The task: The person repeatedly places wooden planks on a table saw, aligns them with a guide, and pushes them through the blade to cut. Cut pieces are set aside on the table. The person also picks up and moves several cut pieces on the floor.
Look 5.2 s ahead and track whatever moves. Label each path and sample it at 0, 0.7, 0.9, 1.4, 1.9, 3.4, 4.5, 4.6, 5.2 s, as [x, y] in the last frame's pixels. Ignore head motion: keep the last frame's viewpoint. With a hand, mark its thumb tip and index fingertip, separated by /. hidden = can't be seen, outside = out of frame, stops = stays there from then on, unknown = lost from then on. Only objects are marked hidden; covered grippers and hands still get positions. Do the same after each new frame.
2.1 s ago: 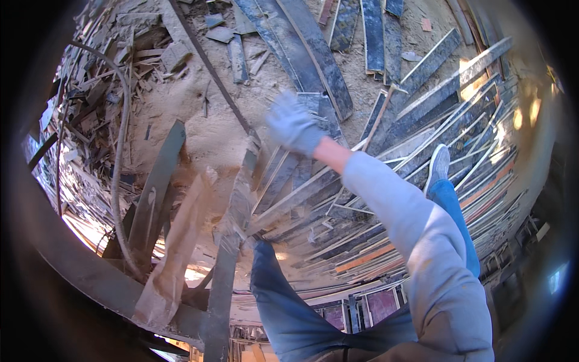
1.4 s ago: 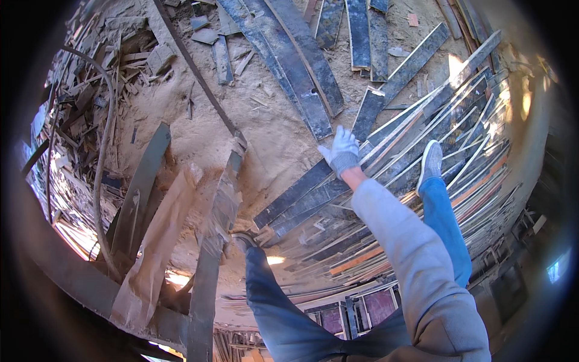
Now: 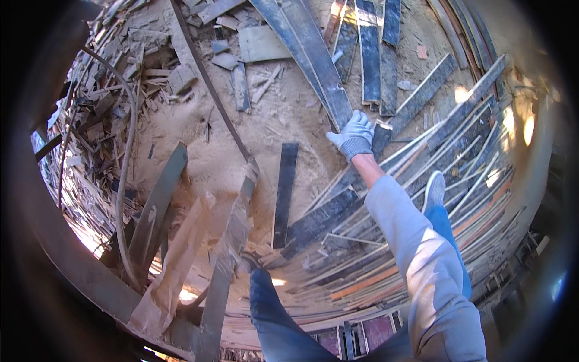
bundle of long dark planks: [306, 52] hidden hidden hidden outside outside [145, 356] [146, 358] outside
right hand: [333, 131]/[358, 113] [388, 295]/[384, 256] [431, 357]/[416, 340] outside outside outside outside/[135, 348] outside/[133, 350] outside/[140, 361]

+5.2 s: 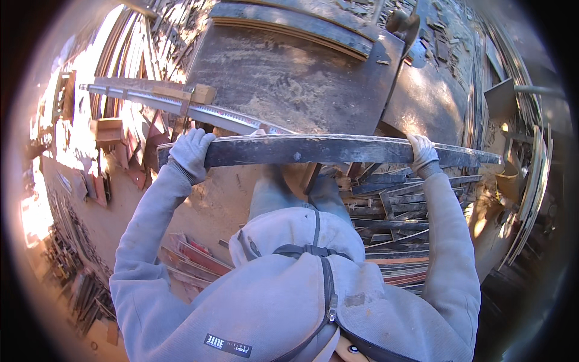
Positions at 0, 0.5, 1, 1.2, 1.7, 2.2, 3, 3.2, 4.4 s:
bundle of long dark planks: [321, 149] [342, 135] [338, 149] [334, 148] [331, 149] [347, 153] [358, 154] [357, 151] [358, 148]
left hand: [207, 159]/[214, 136] [262, 119]/[270, 83] [271, 124]/[277, 108] [265, 123]/[270, 106] [255, 122]/[263, 106] [254, 121]/[266, 101] [307, 132]/[309, 119] [308, 126]/[311, 116] [310, 129]/[311, 107]
right hand: [411, 157]/[410, 134] [422, 182]/[428, 165] [418, 193]/[421, 175] [411, 190]/[413, 173] [399, 190]/[407, 169] [404, 188]/[406, 174] [407, 187]/[409, 172] [408, 184]/[410, 171] [402, 174]/[406, 162]

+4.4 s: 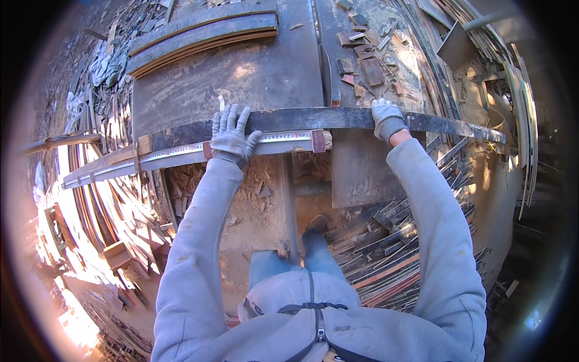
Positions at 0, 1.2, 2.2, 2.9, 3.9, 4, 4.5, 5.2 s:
bundle of long dark planks: [317, 119] [435, 155] [434, 179] [378, 218] [318, 265] [323, 268] [319, 276] [348, 268]
stack of cut dark planks: hidden [250, 150] [228, 235] [226, 221] stops
left hand: [257, 126]/[246, 105] [263, 150]/[248, 124] [228, 229]/[217, 209] [250, 256]/[265, 253] [207, 258]/[203, 258] [238, 267]/[227, 258] [266, 288]/[263, 272] [290, 283]/[286, 271]
right hand: [380, 122]/[376, 107] [413, 179]/[406, 161] [414, 212]/[404, 195] [319, 249]/[316, 243] [408, 251]/[410, 233] [406, 255]/[407, 238] [394, 260]/[391, 247] [391, 253]/[390, 241]

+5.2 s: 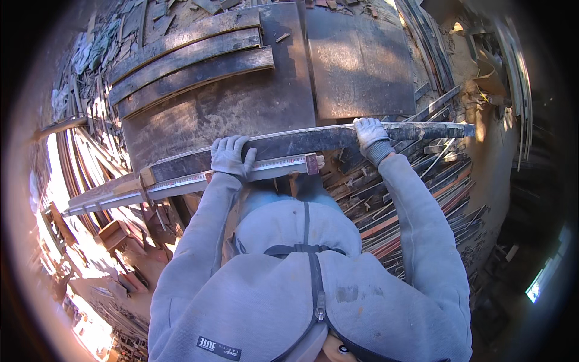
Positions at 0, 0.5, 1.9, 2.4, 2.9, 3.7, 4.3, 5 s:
bundle of long dark planks: [312, 140] [306, 139] [300, 137] [397, 164] [401, 148] [369, 173] [400, 204] [384, 226]
stack of cut dark planks: hidden hidden hidden [238, 140] [245, 184] [199, 145] stops
pointed dark wood offcut: hidden hidden hidden hidden hidden hidden [309, 224] [339, 239]
left hand: [252, 152]/[246, 138] [251, 147]/[246, 136] [248, 141]/[243, 133] [253, 142]/[240, 133] [266, 195]/[254, 171] [289, 238]/[277, 201] [292, 249]/[280, 219] [310, 262]/[309, 231]
right hand: [361, 135]/[357, 122] [357, 130]/[357, 122] [360, 135]/[357, 122] [369, 176]/[364, 165] [368, 180]/[364, 169] [312, 210]/[300, 199] [412, 215]/[415, 203] [384, 262]/[396, 249]

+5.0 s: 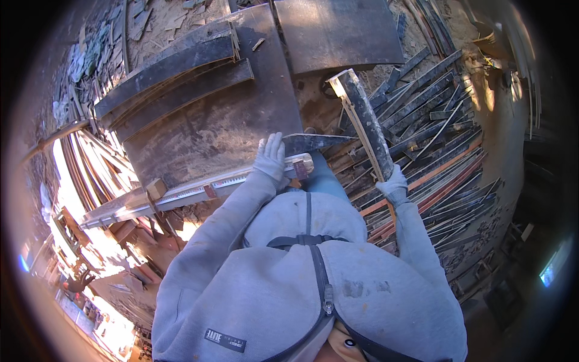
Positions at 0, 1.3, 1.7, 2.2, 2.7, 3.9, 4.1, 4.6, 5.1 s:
bundle of long dark planks: [373, 140] [349, 111] [391, 132] [371, 151] [376, 172] [372, 166] [356, 130] [264, 87] [269, 98]
pointed dark wood offcut: [309, 143] [299, 145] [298, 107] [275, 14] outside [299, 3] stops
left hand: [287, 178]/[280, 141] [291, 178]/[280, 143] [281, 136]/[275, 101] [255, 46]/[249, 16] [256, 32]/[246, 3] [360, 164]/[383, 147] [320, 130]/[333, 108] [229, 114]/[210, 96] [256, 106]/[245, 90]
right hand: [377, 182]/[391, 168] [341, 157]/[356, 142] [370, 171]/[384, 160] [350, 199]/[366, 190] [351, 212]/[369, 203] [382, 185]/[391, 171] [392, 154]/[403, 127] [356, 73]/[347, 58] [335, 90]/[324, 75]

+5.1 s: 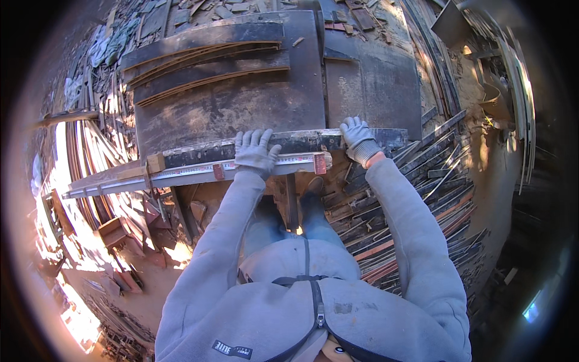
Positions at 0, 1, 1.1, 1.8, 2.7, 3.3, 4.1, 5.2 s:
bundle of long dark planks: [289, 143] [294, 133] [294, 134] [291, 129] [247, 135] [261, 171] [258, 157] [236, 122]
flat worn grey plank offcut: hidden hidden hidden hidden [355, 96] [355, 96] [355, 96] [336, 182]
left hand: [278, 148]/[270, 130] [271, 134]/[264, 123] [271, 134]/[265, 123] [269, 128]/[264, 122] [269, 130]/[264, 124] [282, 173]/[275, 165] [266, 162]/[269, 134] [325, 225]/[323, 191]
right hand: [350, 145]/[342, 130] [358, 139]/[362, 113] [359, 138]/[361, 114] [358, 135]/[362, 111] [400, 163]/[395, 161] [477, 285]/[476, 280] [361, 143]/[359, 136] [383, 198]/[381, 180]

